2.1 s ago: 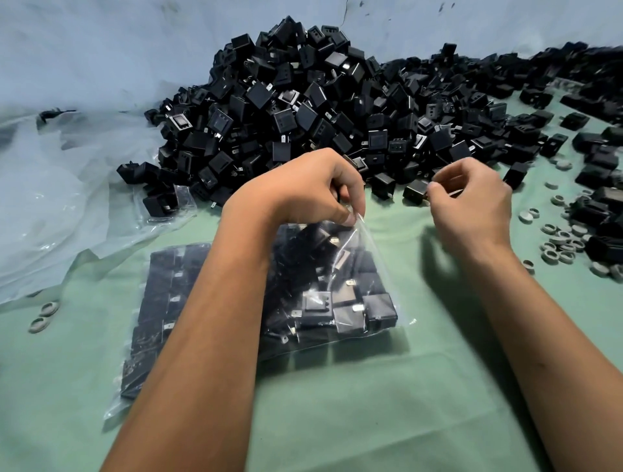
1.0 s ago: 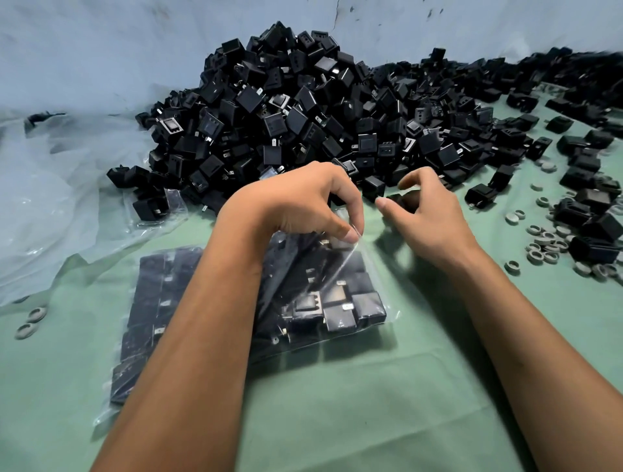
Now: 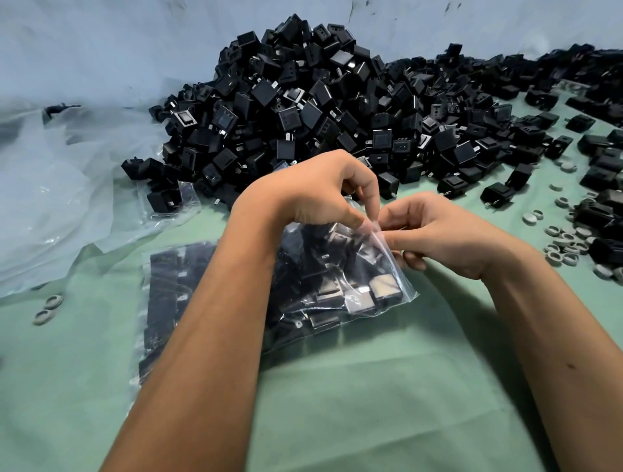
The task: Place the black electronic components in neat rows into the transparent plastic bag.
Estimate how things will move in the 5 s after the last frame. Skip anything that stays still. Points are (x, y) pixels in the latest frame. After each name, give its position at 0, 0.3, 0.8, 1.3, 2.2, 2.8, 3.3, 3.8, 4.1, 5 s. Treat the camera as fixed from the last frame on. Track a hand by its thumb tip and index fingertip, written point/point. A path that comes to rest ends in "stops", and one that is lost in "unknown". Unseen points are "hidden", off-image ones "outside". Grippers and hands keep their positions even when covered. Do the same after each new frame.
transparent plastic bag of black components: (277, 292) (278, 292) (283, 293) (289, 303) (278, 312) (313, 366) (323, 373) (325, 378) (320, 374) (317, 367)
left hand: (372, 230)/(371, 219) (377, 228)/(376, 219) (378, 215)/(376, 218) (394, 244)/(380, 254) (384, 225)/(366, 231) (323, 241)/(300, 254) (272, 237)/(250, 262) (247, 234)/(219, 257) (273, 211)/(264, 236) (326, 241)/(323, 232)
right hand: (371, 242)/(371, 246) (379, 218)/(375, 230) (382, 261)/(378, 249) (398, 279)/(412, 282) (382, 229)/(395, 242) (328, 229)/(331, 236) (316, 225)/(328, 241) (319, 222)/(336, 241) (316, 219)/(338, 238) (334, 224)/(347, 211)

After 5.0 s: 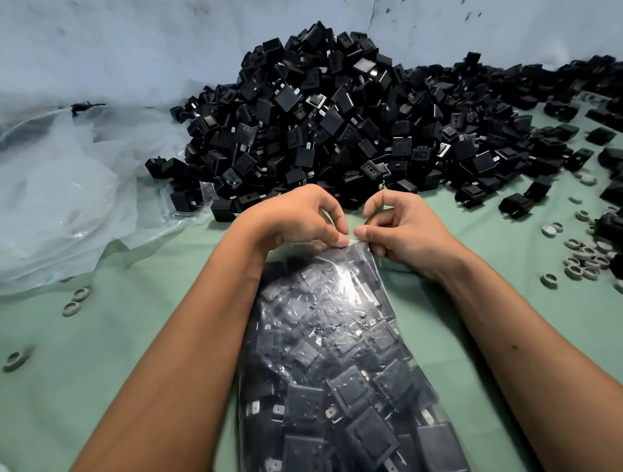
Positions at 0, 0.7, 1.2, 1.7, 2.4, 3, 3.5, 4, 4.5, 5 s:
transparent plastic bag of black components: (333, 370) (336, 370) (337, 370) (338, 370) (339, 367) (346, 361) stops
left hand: (345, 246)/(342, 237) (356, 237)/(343, 244) (354, 236)/(347, 245) (351, 238)/(345, 248) (334, 242)/(332, 249) (322, 242)/(308, 247) (332, 234)/(310, 247) (325, 246)/(309, 245) (339, 244)/(329, 247) (337, 245)/(329, 249)
right hand: (353, 230)/(367, 217) (355, 227)/(371, 218) (355, 233)/(370, 218) (354, 232)/(363, 242) (353, 230)/(368, 249) (351, 228)/(369, 248) (353, 222)/(365, 242) (352, 220)/(357, 236) (336, 236)/(352, 242) (343, 229)/(353, 243)

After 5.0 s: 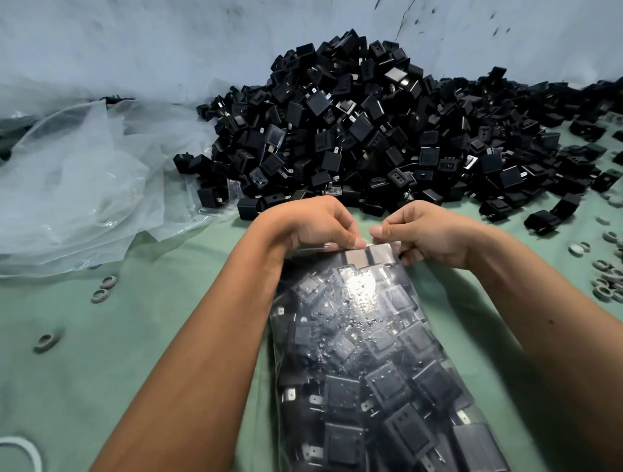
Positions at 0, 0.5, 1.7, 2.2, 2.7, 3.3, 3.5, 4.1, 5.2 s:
left hand: (361, 250)/(353, 254) (376, 241)/(368, 249) (373, 243)/(359, 252) (369, 241)/(352, 251) (356, 242)/(349, 249) (353, 245)/(347, 253) (355, 245)/(348, 252) (330, 250)/(327, 254) (259, 265)/(254, 245)
right hand: (370, 234)/(378, 249) (379, 234)/(389, 249) (385, 236)/(390, 248) (377, 236)/(388, 251) (371, 236)/(381, 250) (367, 239)/(371, 250) (363, 243)/(368, 251) (331, 245)/(356, 255) (263, 250)/(288, 265)

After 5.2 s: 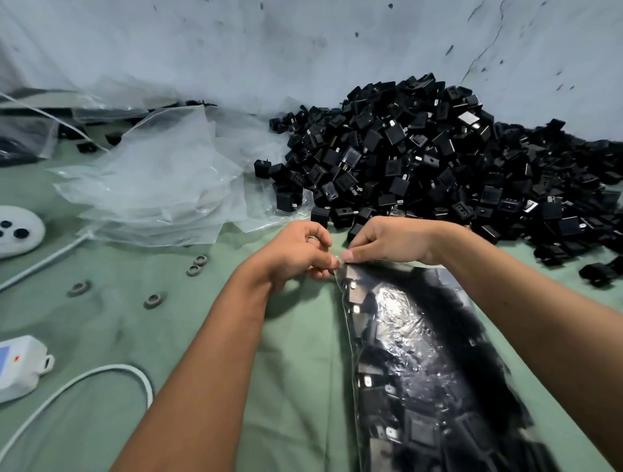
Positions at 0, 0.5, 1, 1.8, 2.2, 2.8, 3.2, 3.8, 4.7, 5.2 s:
transparent plastic bag of black components: (433, 375) (433, 374) (433, 374) (431, 373) (431, 374) (420, 373) (417, 371) (422, 379) (422, 379) (419, 374)
left hand: (328, 268)/(327, 249) (333, 267)/(330, 253) (336, 265)/(331, 246) (337, 260)/(335, 268) (342, 258)/(335, 271) (338, 254)/(339, 260) (387, 260)/(378, 263) (386, 270)/(380, 273) (379, 265)/(368, 269) (366, 261)/(360, 266)
right hand: (337, 255)/(357, 272) (349, 266)/(353, 270) (344, 263)/(353, 265) (345, 259)/(357, 270) (349, 260)/(357, 268) (363, 250)/(387, 264) (387, 265)/(389, 268) (394, 271)/(401, 277) (382, 267)/(390, 273) (371, 259)/(377, 266)

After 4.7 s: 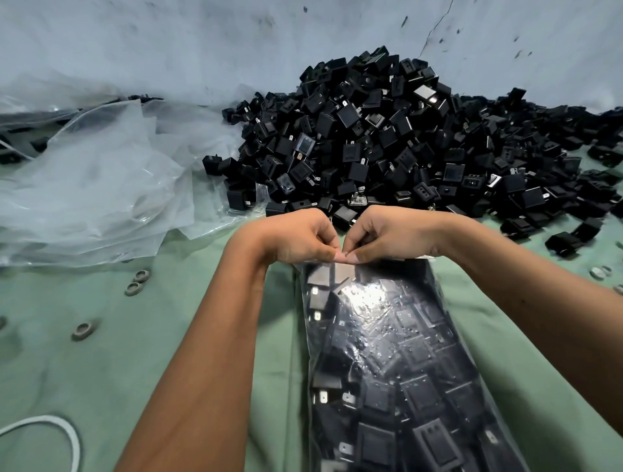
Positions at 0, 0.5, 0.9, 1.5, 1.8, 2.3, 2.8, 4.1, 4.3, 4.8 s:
left hand: (342, 260)/(329, 266) (327, 257)/(320, 264) (322, 260)/(321, 262) (308, 259)/(305, 261) (308, 259)/(306, 262) (303, 260)/(300, 262) (301, 259)/(299, 261) (366, 261)/(361, 267) (366, 262)/(362, 267) (371, 260)/(364, 268)
right hand: (345, 261)/(352, 268) (332, 255)/(338, 261) (329, 255)/(340, 264) (321, 256)/(326, 262) (317, 256)/(321, 262) (336, 257)/(346, 263) (347, 255)/(360, 264) (364, 259)/(377, 266) (379, 252)/(389, 264) (400, 247)/(410, 261)

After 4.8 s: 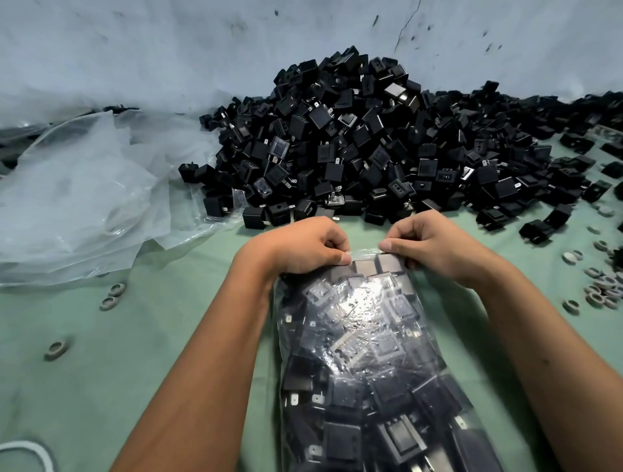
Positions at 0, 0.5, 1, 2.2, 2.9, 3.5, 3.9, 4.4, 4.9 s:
left hand: (349, 259)/(342, 268) (368, 256)/(360, 262) (363, 250)/(359, 259) (373, 247)/(367, 253) (356, 255)/(347, 265) (342, 259)/(335, 270) (337, 260)/(331, 269) (328, 260)/(322, 269) (306, 263)/(310, 265)
right hand: (376, 244)/(388, 257) (374, 239)/(381, 241) (378, 242)/(382, 240) (371, 241)/(385, 240) (374, 244)/(386, 238) (378, 239)/(392, 237) (380, 238)/(395, 235) stops

